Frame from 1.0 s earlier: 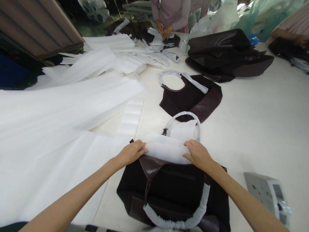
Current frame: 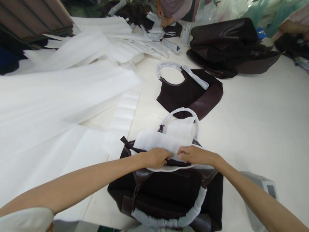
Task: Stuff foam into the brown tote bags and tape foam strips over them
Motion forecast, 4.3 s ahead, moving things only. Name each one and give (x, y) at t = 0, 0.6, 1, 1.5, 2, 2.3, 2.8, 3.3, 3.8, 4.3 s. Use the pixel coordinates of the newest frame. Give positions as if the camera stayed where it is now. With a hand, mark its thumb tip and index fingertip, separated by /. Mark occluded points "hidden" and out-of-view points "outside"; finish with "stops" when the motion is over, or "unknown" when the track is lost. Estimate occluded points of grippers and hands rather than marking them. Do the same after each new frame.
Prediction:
brown tote bag: (167, 190) (172, 191) (173, 191) (166, 187) (171, 186) (171, 187) (165, 184) (166, 182) (163, 178) (162, 179)
folded white foam padding: (169, 145) (166, 148) (167, 146) (167, 147) (164, 147) (166, 148) (171, 149) (176, 152) stops
left hand: (165, 163)/(168, 162) (165, 164)/(168, 164) (165, 164)/(168, 164) (164, 157)/(167, 159) (143, 141)/(145, 137) (145, 146)/(144, 144) (142, 146)/(143, 146) (157, 143)/(153, 144) (160, 141)/(156, 143) (160, 141)/(157, 141)
right hand: (178, 156)/(178, 158) (177, 149)/(179, 142) (177, 150)/(176, 151) (173, 152)/(170, 150) (178, 152)/(175, 152) (181, 154)/(182, 154) (194, 155)/(193, 156) (194, 154)/(192, 156) (199, 143)/(193, 151) (204, 155)/(205, 150)

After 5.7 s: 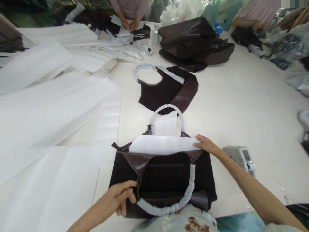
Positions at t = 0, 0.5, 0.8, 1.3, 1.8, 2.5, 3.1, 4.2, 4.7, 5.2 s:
brown tote bag: (163, 177) (161, 180) (162, 172) (160, 183) (161, 175) (161, 175) (165, 185) (171, 195) (155, 189) (151, 203)
long white foam strip: (166, 124) (166, 124) (166, 124) (162, 133) (162, 120) (161, 119) (171, 166) (169, 173) (169, 165) (167, 180)
rectangular white foam sheet: hidden hidden hidden hidden hidden hidden hidden hidden (91, 222) (71, 209)
left hand: (135, 184)/(137, 184) (160, 151)/(162, 141) (160, 150)/(161, 140) (161, 150)/(161, 139) (162, 151)/(161, 141) (161, 151)/(162, 141) (161, 149)/(162, 141) (166, 194)/(170, 182) (162, 180)/(159, 170) (167, 198)/(171, 184)
right hand: (194, 145)/(197, 143) (194, 144)/(197, 143) (185, 134)/(184, 134) (164, 131)/(161, 127) (161, 106)/(163, 111) (167, 116)/(165, 117) (184, 196)/(169, 188) unknown

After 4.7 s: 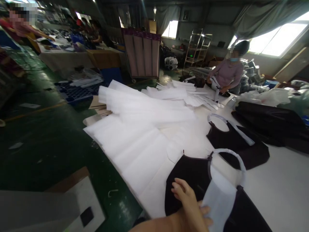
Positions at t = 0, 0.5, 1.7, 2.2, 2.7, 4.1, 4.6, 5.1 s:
brown tote bag: (215, 200) (204, 192) stops
long white foam strip: (220, 200) (218, 210) (225, 203) stops
rectangular white foam sheet: (157, 180) (148, 163) (169, 151) outside (169, 144) (188, 170) (201, 179) (224, 200)
narrow white foam strip: (181, 134) (181, 134) (189, 136) (226, 222) hidden (178, 126) stops
left hand: (200, 211)/(200, 197) outside/(213, 223) (199, 218)/(212, 217) (202, 222)/(205, 214) (196, 209)/(212, 213) (200, 229)/(214, 219) unknown
right hand: (177, 183)/(177, 179) (153, 164)/(161, 162) (175, 165)/(177, 162) outside (171, 142)/(171, 141) (202, 169)/(201, 170) (213, 176)/(212, 176) (243, 204)/(242, 204)

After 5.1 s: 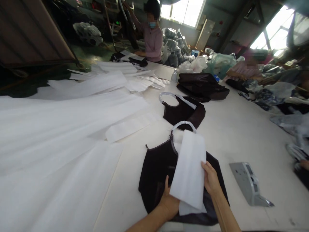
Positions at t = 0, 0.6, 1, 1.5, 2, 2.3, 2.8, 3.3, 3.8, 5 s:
long white foam strip: (191, 210) (185, 166) (183, 163) (183, 163) (183, 163) (183, 163) (183, 163) (184, 176) (187, 189) (187, 180)
rectangular white foam sheet: (190, 169) (211, 226) (196, 203) (187, 196) (189, 199) (189, 198) (190, 199) (191, 198) (193, 199) (188, 201)
left hand: (182, 195)/(190, 185) (182, 186)/(186, 180) (180, 194)/(188, 182) (175, 199)/(187, 189) (173, 200)/(187, 190) (178, 207)/(186, 187) (182, 220)/(190, 200) (184, 217)/(191, 200) (186, 218)/(191, 200) (180, 213)/(184, 207)
right hand: (201, 162)/(200, 161) outside (194, 216)/(194, 216) (193, 209)/(190, 205) (202, 226)/(197, 204) (193, 213)/(185, 200) (191, 217)/(185, 203) outside outside (192, 193)/(191, 193)

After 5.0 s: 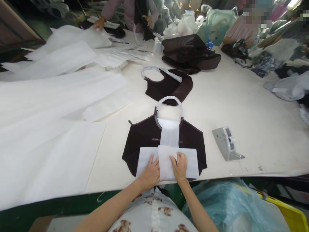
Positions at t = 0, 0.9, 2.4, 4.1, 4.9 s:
left hand: (162, 173)/(167, 168) (171, 166)/(173, 154) (171, 162)/(176, 152) (175, 168)/(175, 155) (172, 163)/(175, 152)
right hand: (172, 157)/(173, 158) (176, 152)/(176, 152) (246, 163)/(244, 167) (170, 143)/(169, 142) (238, 147)/(238, 151)

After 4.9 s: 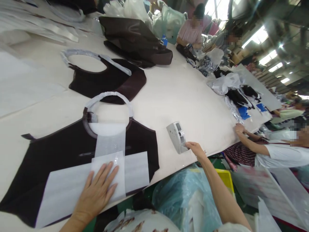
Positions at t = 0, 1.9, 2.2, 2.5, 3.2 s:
long white foam strip: (110, 157) (110, 157) (110, 157) (110, 157) (110, 168)
left hand: (114, 184)/(119, 167) (120, 189)/(119, 172) (116, 189)/(117, 172) (88, 189)/(101, 185) (97, 115)/(93, 118)
right hand: (186, 143)/(187, 146) (83, 134)/(91, 136) (109, 147)/(110, 139) (97, 178)/(96, 162) (142, 190)/(144, 191)

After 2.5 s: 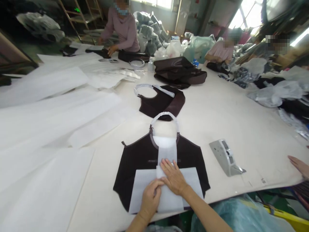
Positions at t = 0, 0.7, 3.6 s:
long white foam strip: (168, 164) (168, 172) hidden
left hand: (158, 185)/(164, 185) (158, 127)/(153, 129) unknown
right hand: (160, 179)/(157, 164) (197, 201)/(196, 204) unknown

